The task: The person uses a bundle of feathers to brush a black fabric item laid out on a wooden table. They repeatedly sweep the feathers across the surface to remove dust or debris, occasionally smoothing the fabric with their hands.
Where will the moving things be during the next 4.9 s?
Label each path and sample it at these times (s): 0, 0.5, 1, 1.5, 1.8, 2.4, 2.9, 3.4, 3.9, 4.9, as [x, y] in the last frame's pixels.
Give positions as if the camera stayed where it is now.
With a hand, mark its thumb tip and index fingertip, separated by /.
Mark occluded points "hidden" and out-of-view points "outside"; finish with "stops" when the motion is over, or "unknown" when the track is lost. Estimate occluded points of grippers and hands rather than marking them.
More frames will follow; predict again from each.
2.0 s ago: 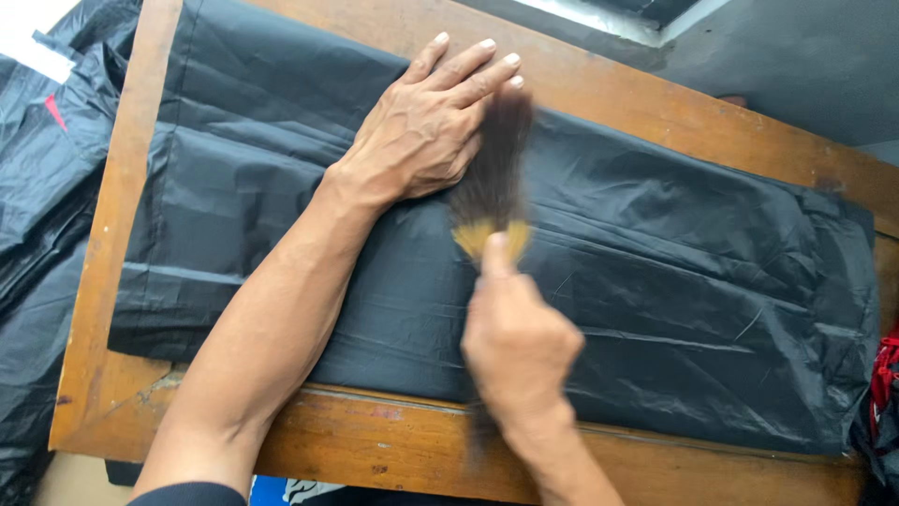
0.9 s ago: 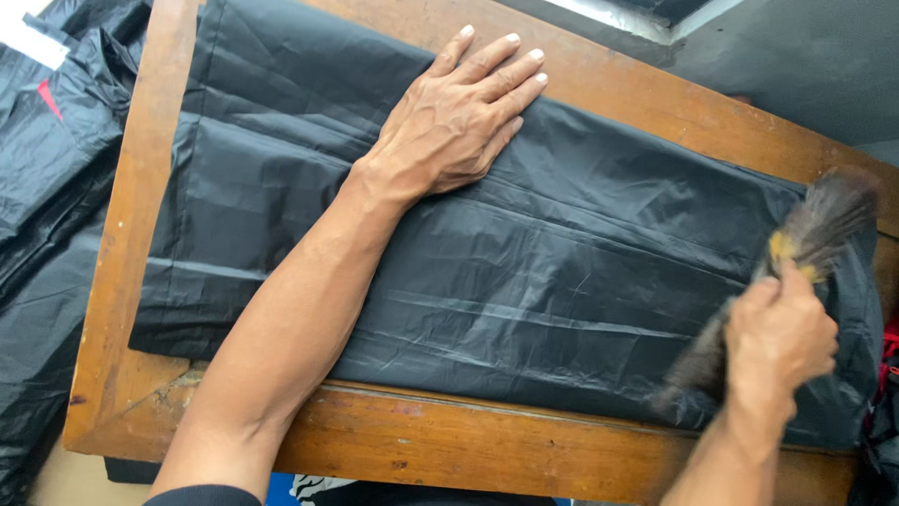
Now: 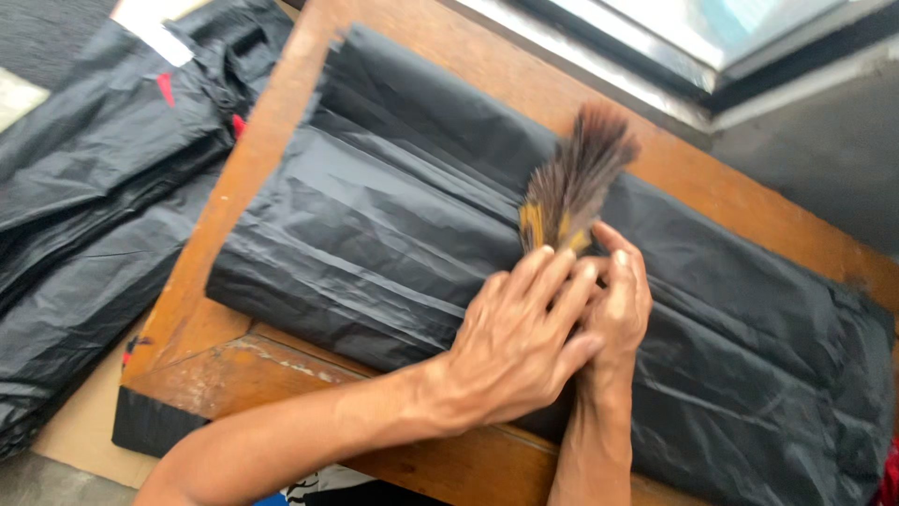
brown and yellow feather duster: [552, 246] [336, 128] [443, 225] [463, 243] [460, 256] [589, 301] [583, 307] [877, 354] [754, 232] outside
folded black fabric garment with red triangle: [541, 288] [541, 288] [541, 288] [541, 288] [541, 288] [541, 288] [541, 288] [541, 288] [531, 290] [589, 222]
left hand: [598, 338]/[590, 264] [379, 207]/[365, 137] [519, 362]/[560, 312] [483, 346]/[479, 265] [481, 357]/[469, 277] [486, 168]/[485, 106] [492, 169]/[493, 105] [493, 171]/[494, 105] [552, 221]/[562, 153] [513, 317]/[525, 348]
right hand: [623, 256]/[596, 228] [591, 252]/[585, 236] [585, 252]/[577, 238] [534, 284]/[561, 250] [496, 320]/[525, 269] [588, 378]/[598, 324] [593, 377]/[604, 337] [842, 418]/[879, 391] [771, 298]/[782, 274] [882, 494]/outside

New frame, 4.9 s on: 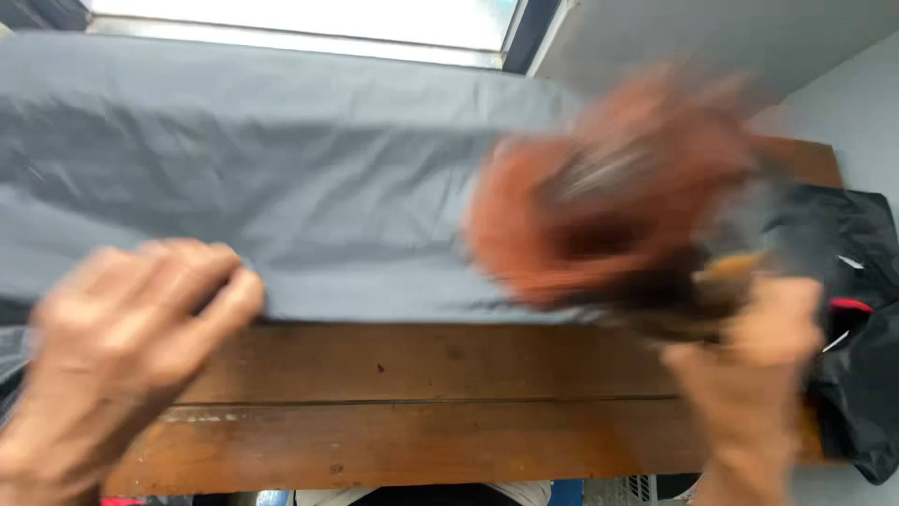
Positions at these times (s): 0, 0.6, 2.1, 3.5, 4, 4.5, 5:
brown and yellow feather duster: [695, 274] [558, 345] [653, 264] [571, 212] [612, 237] [547, 232] [477, 294]
folded black fabric garment with red triangle: [379, 194] [360, 268] [373, 279] [373, 279] [442, 272] stops
left hand: [202, 258]/[239, 280] [359, 403]/[353, 332] [549, 293]/[558, 232] [474, 224]/[468, 173] [513, 218]/[517, 175] [456, 208]/[458, 163] [442, 219]/[462, 165]
right hand: [668, 301]/[717, 302] [552, 388]/[571, 360] [654, 308]/[659, 274] [571, 252]/[577, 217] [613, 272]/[613, 240] [555, 266]/[553, 238] [485, 330]/[483, 294]

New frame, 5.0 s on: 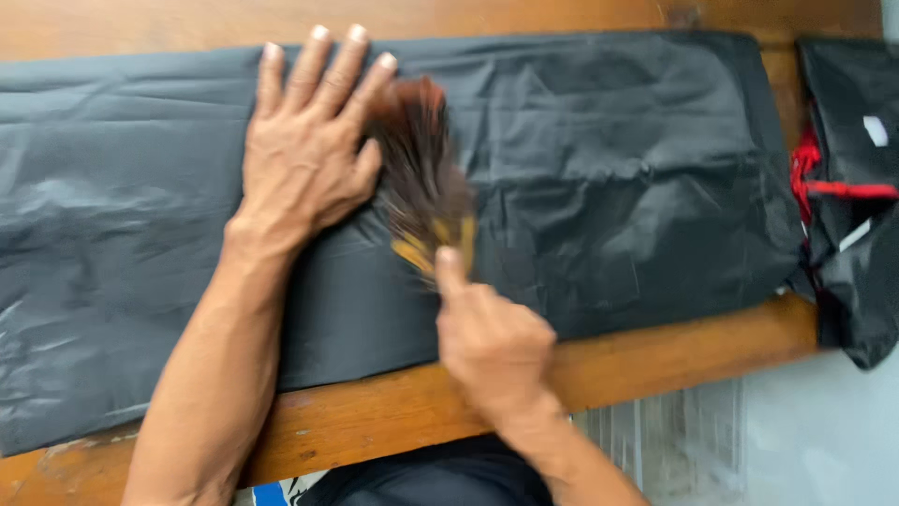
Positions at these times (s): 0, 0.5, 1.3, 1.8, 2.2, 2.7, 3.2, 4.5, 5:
brown and yellow feather duster: [438, 250] [489, 258] [507, 148] [292, 187] [411, 137] [482, 174] [136, 206] outside [81, 346]
left hand: [376, 147]/[391, 59] [396, 127]/[389, 55] [366, 114]/[331, 27] [205, 44]/outside outside outside outside outside [135, 427]/[218, 265]
right hand: [453, 297]/[446, 251] [494, 313]/[490, 266] [517, 193]/[501, 158] [276, 243]/[272, 183] [398, 192]/[416, 150] [474, 227]/[481, 181] [113, 262]/[126, 202] [205, 183]/[214, 122] [273, 358]/[302, 264]

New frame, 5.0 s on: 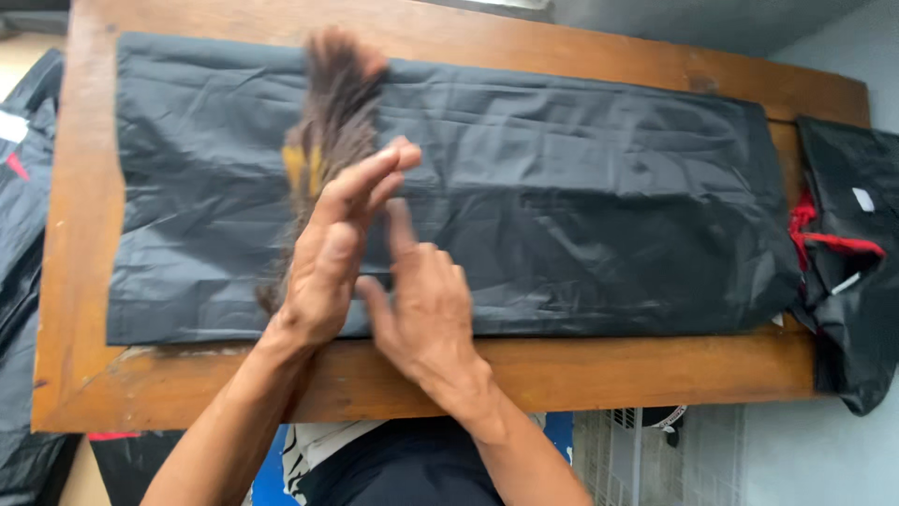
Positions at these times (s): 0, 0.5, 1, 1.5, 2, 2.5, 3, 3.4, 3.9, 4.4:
brown and yellow feather duster: [312, 183] [376, 190] [661, 276] [685, 278] [673, 354] [692, 156] [703, 204] [669, 213] [585, 252] [575, 238]
folded black fabric garment with red triangle: [449, 204] [449, 204] [449, 204] [461, 201] [439, 270] [407, 272] [392, 266] [397, 262] [417, 267] [347, 267]
left hand: [342, 235]/[389, 160] [346, 244]/[350, 201] [447, 343]/[463, 301] [394, 295]/[410, 283] [257, 367]/[285, 337] [208, 171]/[208, 163] [258, 124]/[254, 118] [596, 232]/[606, 174] [534, 226]/[553, 168] [512, 224]/[516, 145]
right hand: [360, 283]/[402, 207] [357, 301]/[399, 214] [678, 328]/[699, 289] [732, 329]/[720, 279] [753, 386]/[714, 354] [725, 197]/[742, 162] [689, 269]/[722, 217] [653, 293]/[696, 235] [585, 324]/[606, 278] [581, 316]/[594, 268]

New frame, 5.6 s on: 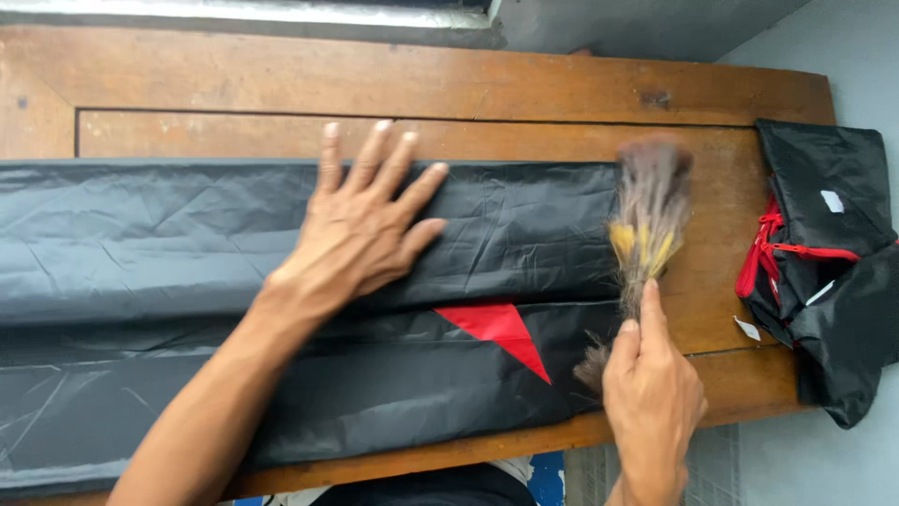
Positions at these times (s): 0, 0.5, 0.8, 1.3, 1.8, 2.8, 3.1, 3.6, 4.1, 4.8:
brown and yellow feather duster: [642, 256] [598, 261] [489, 269] [653, 252] [611, 233] [497, 256] [580, 241] [620, 237] [587, 222] [321, 220]
folded black fabric garment with red triangle: [288, 316] [295, 306] [295, 306] [374, 277] [367, 271] [372, 276] [372, 276] [375, 278] [432, 279] [439, 270]
left hand: [440, 223]/[443, 165] [419, 209]/[428, 158] [418, 210]/[424, 161] [404, 210]/[413, 156] [402, 190]/[407, 137] [384, 153]/[390, 123] [384, 154]/[387, 119] [376, 147]/[383, 121] [354, 149]/[356, 138] [378, 230]/[369, 212]
right hand: [631, 329]/[652, 284] [612, 336]/[613, 287] [512, 351]/[505, 294] [630, 324]/[648, 279] [621, 302]/[622, 259] [516, 325]/[514, 277] [569, 313]/[580, 270] [605, 306]/[620, 265] [581, 292]/[592, 252] [405, 248]/[410, 198]

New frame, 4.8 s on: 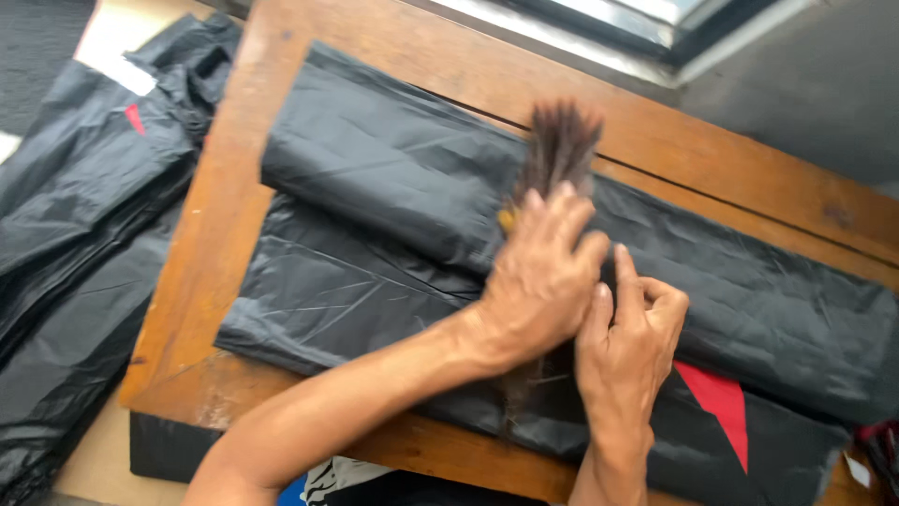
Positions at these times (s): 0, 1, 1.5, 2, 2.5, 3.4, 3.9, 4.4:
brown and yellow feather duster: [537, 239] [548, 270] [605, 420] [666, 413] [448, 346] [752, 432] [622, 448] outside
folded black fabric garment with red triangle: [548, 295] [548, 295] [545, 299] [549, 287] [543, 288] [537, 288] [509, 276] [499, 269]
left hand: [592, 269]/[590, 250] [590, 310]/[624, 255] [512, 270]/[540, 255] [530, 239]/[552, 226] [491, 246]/[535, 224] [478, 253]/[530, 236] [512, 280]/[549, 275] [493, 276]/[536, 267]
right hand: [602, 291]/[625, 249] [471, 380]/[565, 320] outside/[663, 486] outside/[699, 496] [455, 443]/[460, 383] outside/[770, 482] outside outside

